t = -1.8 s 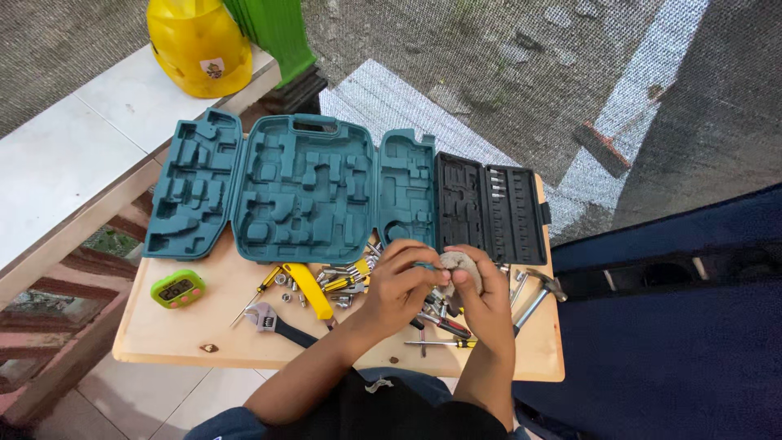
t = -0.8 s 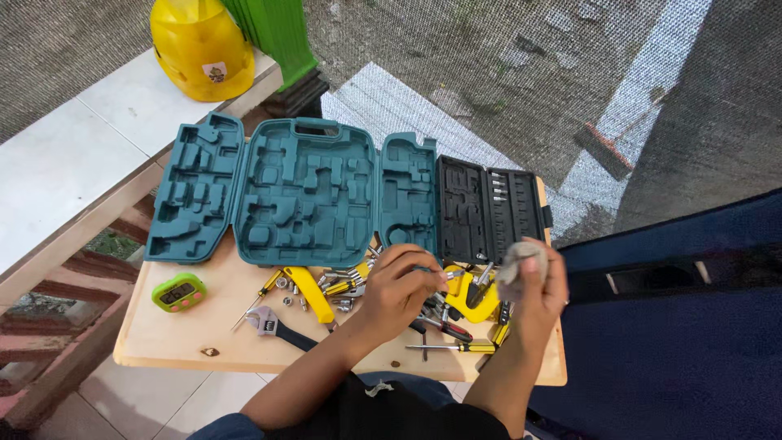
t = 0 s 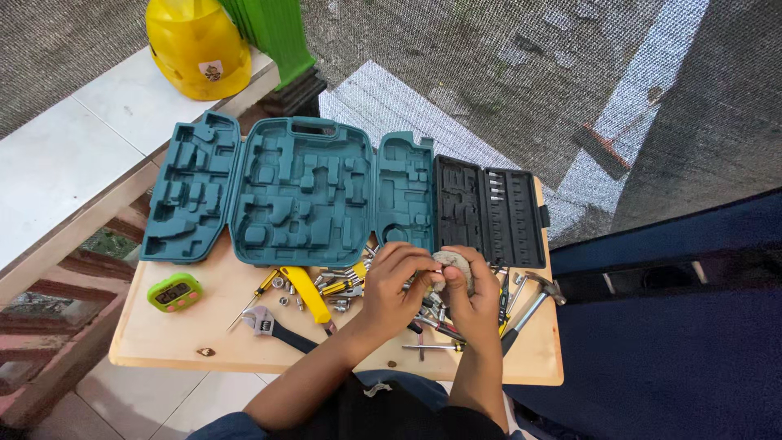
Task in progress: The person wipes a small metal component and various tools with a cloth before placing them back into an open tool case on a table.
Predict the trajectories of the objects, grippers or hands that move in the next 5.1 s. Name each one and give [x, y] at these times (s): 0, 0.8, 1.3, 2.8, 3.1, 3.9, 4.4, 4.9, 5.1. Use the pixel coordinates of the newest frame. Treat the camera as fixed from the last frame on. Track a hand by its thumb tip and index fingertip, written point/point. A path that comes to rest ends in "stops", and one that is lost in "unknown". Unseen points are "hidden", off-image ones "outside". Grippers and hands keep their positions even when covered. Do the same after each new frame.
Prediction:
grey cleaning cloth: [451, 266] [457, 263] [450, 265] [451, 267] [502, 263] [455, 270] [461, 268] [446, 267] [444, 268]
left hand: [441, 274]/[433, 265] [429, 261]/[419, 258] [431, 271]/[433, 265] [436, 277]/[436, 274] [415, 264]/[415, 263] [434, 278]/[434, 278] [429, 279]/[431, 280] stops
right hand: [448, 268]/[444, 254] [451, 266]/[450, 254] [446, 262]/[443, 245] [458, 267]/[449, 256] [526, 257]/[517, 242] [454, 273]/[450, 256] [463, 266]/[461, 252] [452, 270]/[443, 251] [445, 268]/[437, 255]

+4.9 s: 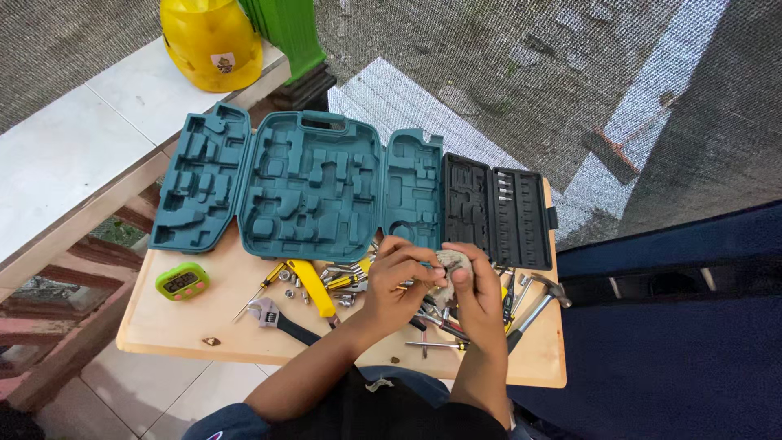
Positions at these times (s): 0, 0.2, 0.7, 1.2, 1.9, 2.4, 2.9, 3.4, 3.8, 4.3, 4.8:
grey cleaning cloth: [452, 265] [450, 267] [462, 266] [449, 266] [454, 269] [491, 266] [455, 269] [454, 272] [458, 269] [451, 269] [490, 265]
small silver socket: [441, 270] [439, 270] [434, 261] hidden hidden [416, 258] [440, 270] [438, 267] [439, 268] [437, 268] [412, 246]
left hand: [443, 280]/[435, 276] [439, 278]/[432, 276] [420, 262]/[422, 265] [435, 275]/[443, 269] [448, 281]/[440, 270] [415, 260]/[407, 252] [445, 286]/[435, 262] [440, 273]/[431, 263] [440, 276]/[434, 265] [438, 274]/[429, 262] [406, 250]/[402, 242]
right hand: [459, 269]/[450, 250] [452, 266]/[444, 253] [464, 266]/[459, 252] [465, 266]/[455, 248] [457, 271]/[449, 258] [504, 263]/[494, 246] [455, 269]/[449, 256] [454, 271]/[448, 254] [476, 265]/[466, 247] [451, 269]/[444, 255] [509, 260]/[507, 235]

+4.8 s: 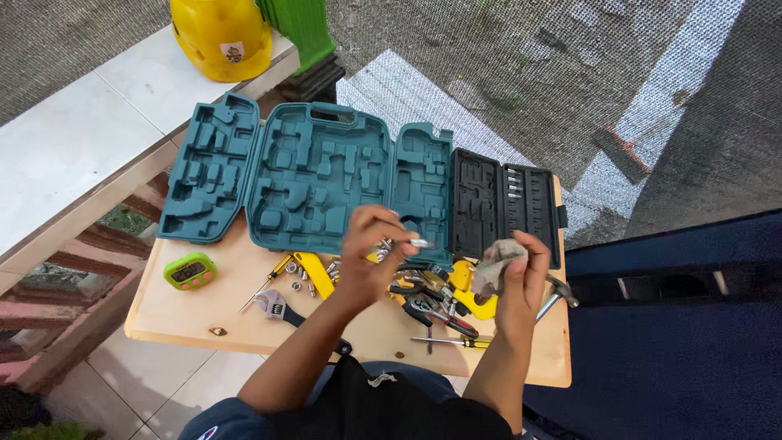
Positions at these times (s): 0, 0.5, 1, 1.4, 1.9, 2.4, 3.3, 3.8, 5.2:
grey cleaning cloth: [497, 264] [457, 267] [487, 265] [453, 267] [458, 271] [459, 266] [455, 268] [485, 266] [459, 261]
small silver socket: [419, 243] [444, 264] [417, 243] [443, 267] [442, 267] [446, 267] [442, 264] [440, 261] [410, 239]
left hand: [413, 247]/[410, 239] [447, 270]/[440, 257] [414, 245]/[406, 237] [445, 275]/[437, 264] [441, 270]/[435, 260] [446, 274]/[441, 263] [444, 268]/[438, 257] [434, 264]/[429, 251] [405, 239]/[399, 232]
right hand: [516, 259]/[515, 235] [457, 268]/[456, 250] [493, 261]/[489, 245] [455, 268]/[448, 248] [456, 271]/[453, 254] [463, 270]/[463, 249] [453, 269]/[449, 253] [507, 273]/[492, 245] [462, 259]/[456, 244]

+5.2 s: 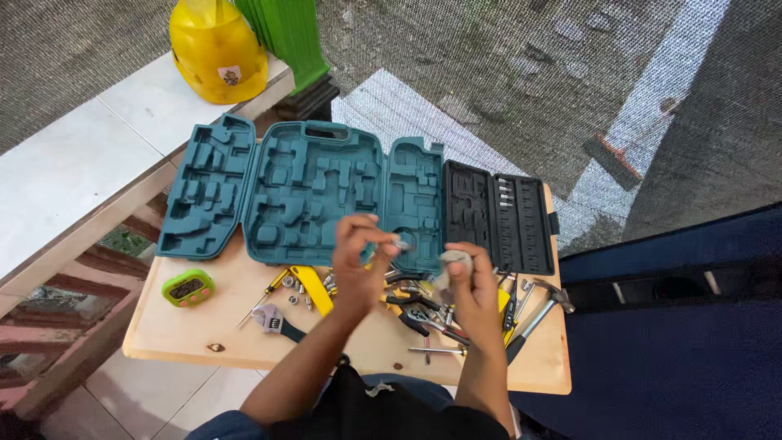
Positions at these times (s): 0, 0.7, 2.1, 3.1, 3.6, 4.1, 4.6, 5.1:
grey cleaning cloth: [452, 265] [445, 275] [489, 274] [458, 273] [465, 269] [479, 265] [469, 261] [455, 276]
small silver socket: [402, 244] [432, 270] [388, 239] [427, 270] [405, 252] [409, 240] [413, 233] [442, 276]
left hand: [397, 244]/[391, 238] [436, 274]/[425, 263] [382, 242]/[376, 235] [424, 272]/[417, 263] [402, 250]/[398, 244] [405, 250]/[411, 232] [408, 243]/[411, 234] [431, 274]/[429, 256]
right hand: [454, 263]/[449, 248] [443, 272]/[439, 254] [497, 267]/[492, 247] [470, 274]/[466, 251] [462, 267]/[464, 249] [491, 261]/[494, 236] [474, 261]/[482, 242] [455, 274]/[454, 255]

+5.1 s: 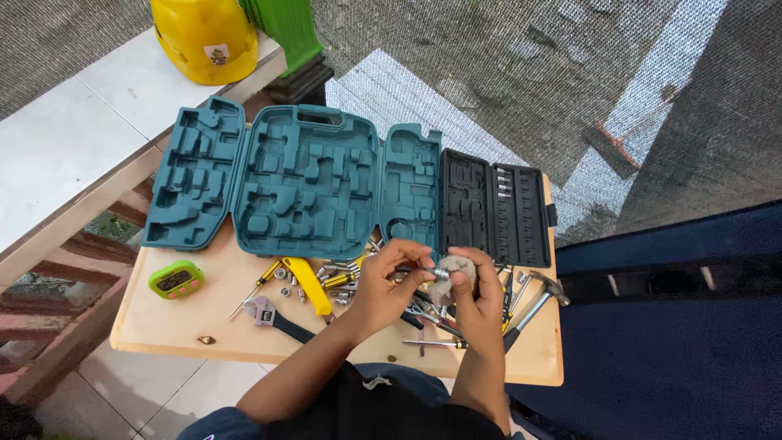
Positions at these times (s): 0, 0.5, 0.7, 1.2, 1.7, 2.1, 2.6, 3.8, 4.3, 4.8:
grey cleaning cloth: [453, 274] [491, 267] [468, 276] [447, 271] [454, 271] [464, 271] [459, 281] [458, 284] [455, 277] [453, 278]
left hand: [429, 272]/[427, 253] [425, 271]/[416, 258] [434, 272]/[426, 259] [433, 272]/[418, 255] [443, 281]/[431, 274] [442, 289]/[427, 259] [436, 278]/[437, 285] [433, 293]/[428, 295] [431, 286]/[426, 280] [433, 283]/[424, 282]
right hand: [454, 272]/[453, 252] [503, 266]/[507, 246] [482, 280]/[477, 256] [442, 270]/[441, 254] [463, 267]/[449, 259] [462, 274]/[457, 258] [450, 281]/[452, 266] [448, 286]/[448, 272] [448, 273]/[448, 264] [443, 277]/[446, 265]

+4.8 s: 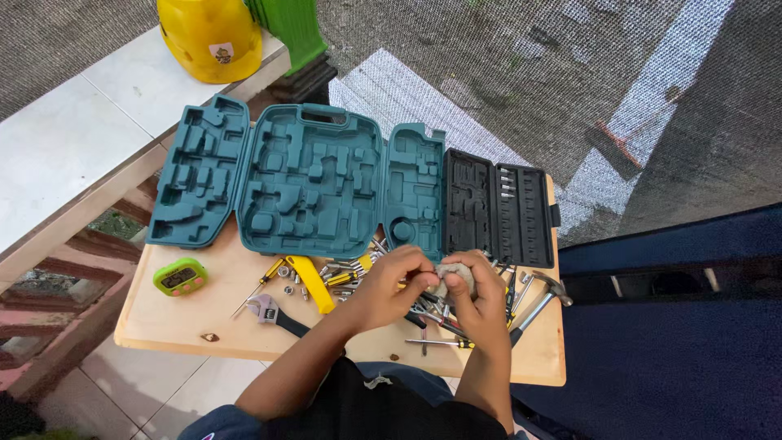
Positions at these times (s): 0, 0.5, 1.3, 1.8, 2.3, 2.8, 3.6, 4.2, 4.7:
grey cleaning cloth: [455, 276] [453, 273] [448, 271] [453, 275] [459, 289] [473, 281] [519, 209] [507, 214] [495, 232]
small silver socket: hidden hidden hidden hidden [443, 283] [451, 259] [490, 218] [506, 201] [506, 200]
left hand: [435, 281]/[426, 280] [421, 282]/[430, 272] [421, 273]/[426, 262] [426, 261]/[427, 274] [437, 291]/[433, 284] [432, 268]/[430, 262] [369, 249]/[368, 213] [364, 257]/[366, 220] [375, 275]/[380, 239]
right hand: [446, 275]/[448, 263] [448, 271]/[446, 261] [442, 270]/[441, 263] [443, 273]/[448, 261] [469, 279]/[456, 268] [452, 277]/[458, 256] [514, 211]/[514, 202] [512, 216]/[503, 205] [504, 220]/[501, 203]

